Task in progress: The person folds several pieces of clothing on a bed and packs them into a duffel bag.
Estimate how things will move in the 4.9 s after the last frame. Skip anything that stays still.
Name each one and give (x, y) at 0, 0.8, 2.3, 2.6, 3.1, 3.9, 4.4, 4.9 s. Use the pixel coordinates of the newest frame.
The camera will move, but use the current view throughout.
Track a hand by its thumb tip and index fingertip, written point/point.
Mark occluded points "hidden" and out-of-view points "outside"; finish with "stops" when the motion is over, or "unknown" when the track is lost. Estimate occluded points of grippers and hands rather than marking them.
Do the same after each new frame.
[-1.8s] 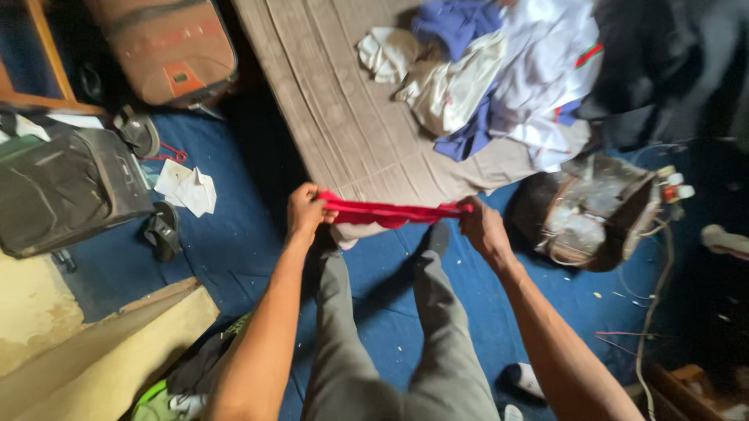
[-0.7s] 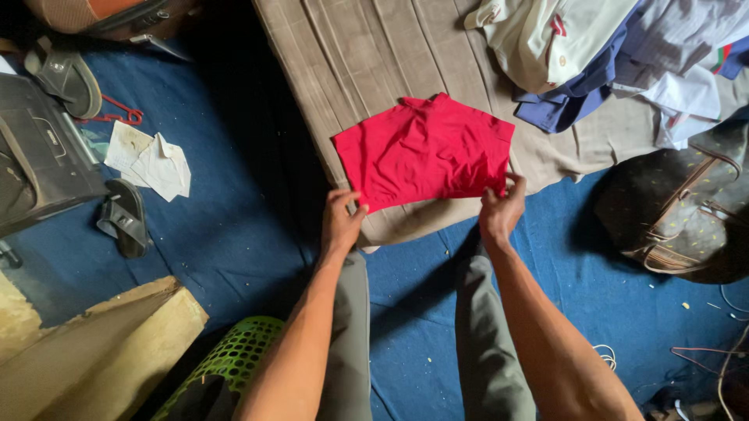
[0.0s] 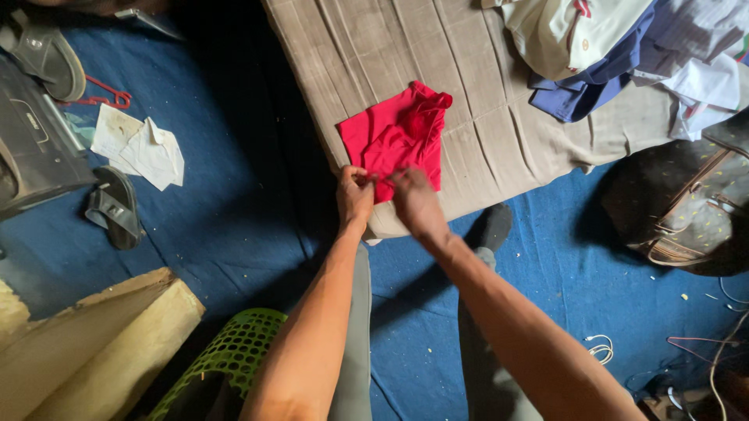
red boxer briefs: (396, 140) (389, 143) (407, 151) (405, 146) (408, 156) (393, 148) (477, 204) (728, 372)
left hand: (374, 177)/(364, 174) (367, 195)/(359, 187) (360, 143)/(357, 141) (406, 188)/(413, 155) (383, 163)/(383, 152) (386, 155)/(357, 149) (445, 193)/(448, 199) (701, 370)/(692, 351)
right hand: (399, 192)/(390, 175) (406, 167)/(410, 143) (464, 149)/(468, 141) (434, 155)/(452, 145) (437, 165)/(440, 159) (407, 153)/(413, 148) (498, 221)/(493, 195) outside/(739, 369)

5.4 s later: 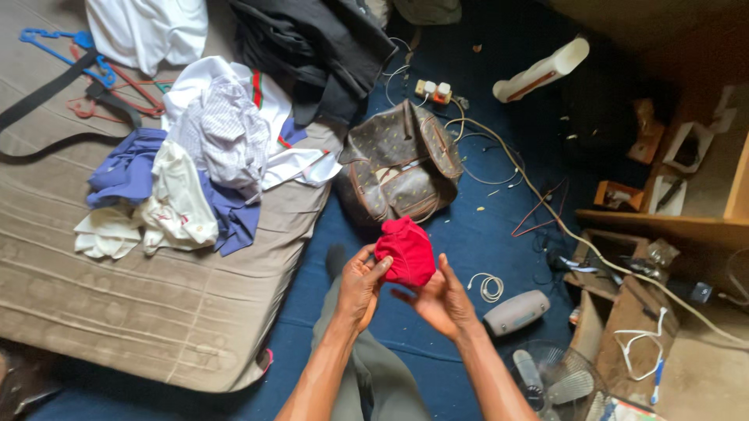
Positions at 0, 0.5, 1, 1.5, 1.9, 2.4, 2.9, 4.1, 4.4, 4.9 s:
red boxer briefs: (405, 251) (447, 205) (456, 148) (448, 134) (415, 192) (400, 182) (391, 197) (372, 213) (372, 213) hidden
brown patterned duffel bag: (400, 166) (400, 166) (423, 107) (420, 112) (422, 112) (424, 117) (422, 123) (395, 183) stops
left hand: (388, 261)/(388, 246) (445, 187)/(439, 180) (425, 135)/(414, 122) (436, 159)/(439, 151) (445, 152)/(438, 158) (421, 140)/(400, 129) (424, 149)/(411, 138) (448, 87)/(443, 80) (506, 196)/(483, 169) outside
right hand: (444, 257)/(405, 250) (475, 167)/(461, 165) (476, 108)/(468, 106) (465, 102)/(460, 97) (432, 164)/(427, 163) (418, 159)/(415, 157) (409, 174)/(411, 175) (518, 100)/(509, 96) (629, 140)/(588, 135) outside

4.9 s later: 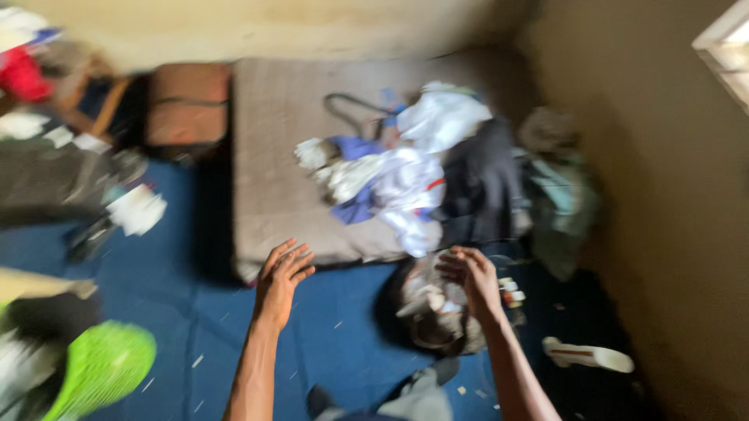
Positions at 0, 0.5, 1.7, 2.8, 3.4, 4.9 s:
cream boxer briefs with blue waistband: hidden hidden (47, 75) (47, 75) (44, 73) (86, 109)
left hand: (289, 253)/(295, 239) (51, 306)/(68, 290) outside outside (41, 80)/(37, 77) (77, 80)/(85, 90)
right hand: (460, 255)/(451, 250) (303, 224)/(300, 224) (103, 87)/(103, 94) (20, 37)/(25, 44) (24, 50)/(29, 57) (75, 113)/(97, 115)

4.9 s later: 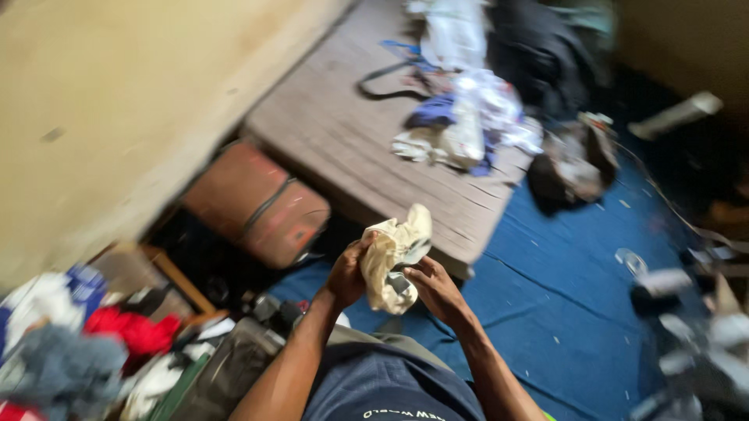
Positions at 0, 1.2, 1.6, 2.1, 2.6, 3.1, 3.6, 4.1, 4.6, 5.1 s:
cream boxer briefs with blue waistband: (394, 257) (577, 170) (561, 149) (533, 168) (482, 155) (444, 154) (445, 177) (440, 181) (439, 189) (446, 195)
left hand: (369, 236)/(388, 238) (573, 136)/(582, 124) (521, 130)/(512, 127) (475, 179)/(467, 177) (433, 156)/(433, 155) (438, 196)/(429, 185) (455, 194)/(448, 190) (440, 196)/(444, 206) (446, 206)/(436, 212) (451, 213)/(450, 222)
right hand: (408, 269)/(401, 253) (609, 175)/(597, 177) (620, 157)/(608, 157) (581, 140)/(571, 141) (526, 139)/(522, 135) (498, 162)/(487, 157) (486, 178)/(486, 181) (452, 202)/(445, 197) (464, 193)/(468, 193) (479, 199)/(478, 201)

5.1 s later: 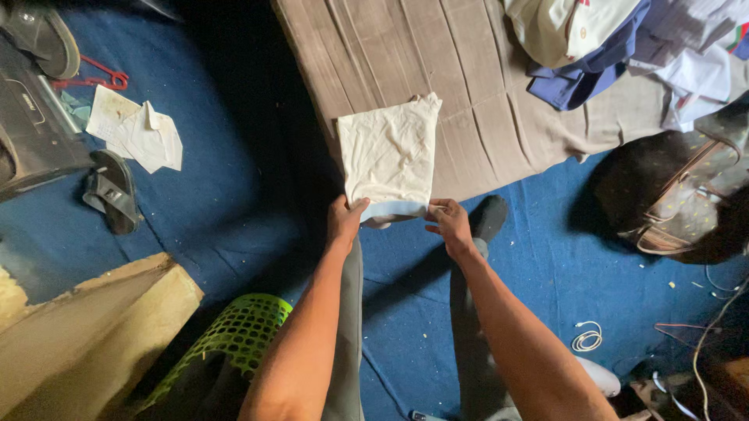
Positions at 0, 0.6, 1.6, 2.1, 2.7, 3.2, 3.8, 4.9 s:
cream boxer briefs with blue waistband: (390, 158) (394, 165) (397, 142) (399, 148) (381, 136) (377, 146) (453, 204) outside
left hand: (366, 200)/(356, 210) (356, 205)/(352, 195) (387, 166)/(381, 153) (382, 164)/(385, 143) (368, 151)/(367, 151) (380, 164)/(350, 158) (421, 207)/(412, 211) outside
right hand: (431, 207)/(431, 204) (437, 205)/(437, 201) (430, 150)/(446, 135) (437, 155)/(445, 146) (380, 168)/(384, 152) (398, 161)/(406, 145) (454, 216)/(451, 184) outside

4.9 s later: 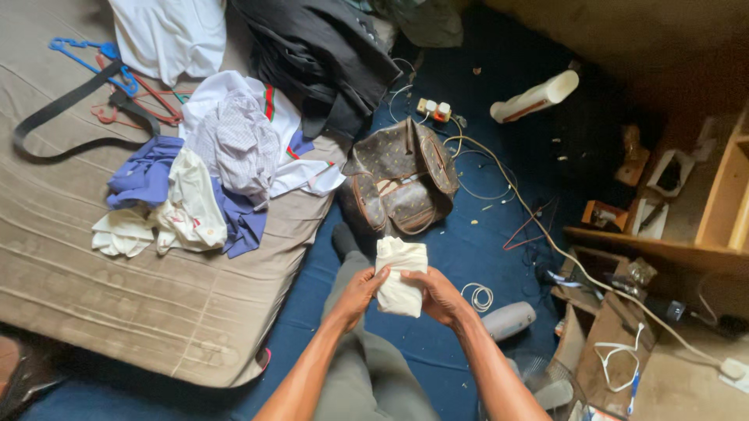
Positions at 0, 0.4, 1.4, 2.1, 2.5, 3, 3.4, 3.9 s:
cream boxer briefs with blue waistband: (400, 276) (442, 209) (458, 139) (418, 198) (411, 184) (414, 173) (409, 172) (439, 175)
brown patterned duffel bag: (400, 178) (400, 178) (425, 136) (423, 130) (420, 142) (414, 147) stops
left hand: (386, 269)/(398, 276) (432, 208)/(429, 211) (424, 190)/(428, 186) (423, 181)/(414, 185) (423, 191)/(422, 195) (415, 192)/(407, 183) (401, 196)/(395, 190) (435, 141)/(431, 137)
right hand: (404, 273)/(391, 268) (443, 209)/(433, 206) (458, 149)/(455, 143) (428, 202)/(429, 200) (420, 192)/(415, 186) (419, 184)/(414, 184) (410, 187)/(415, 169) (487, 146)/(481, 137)

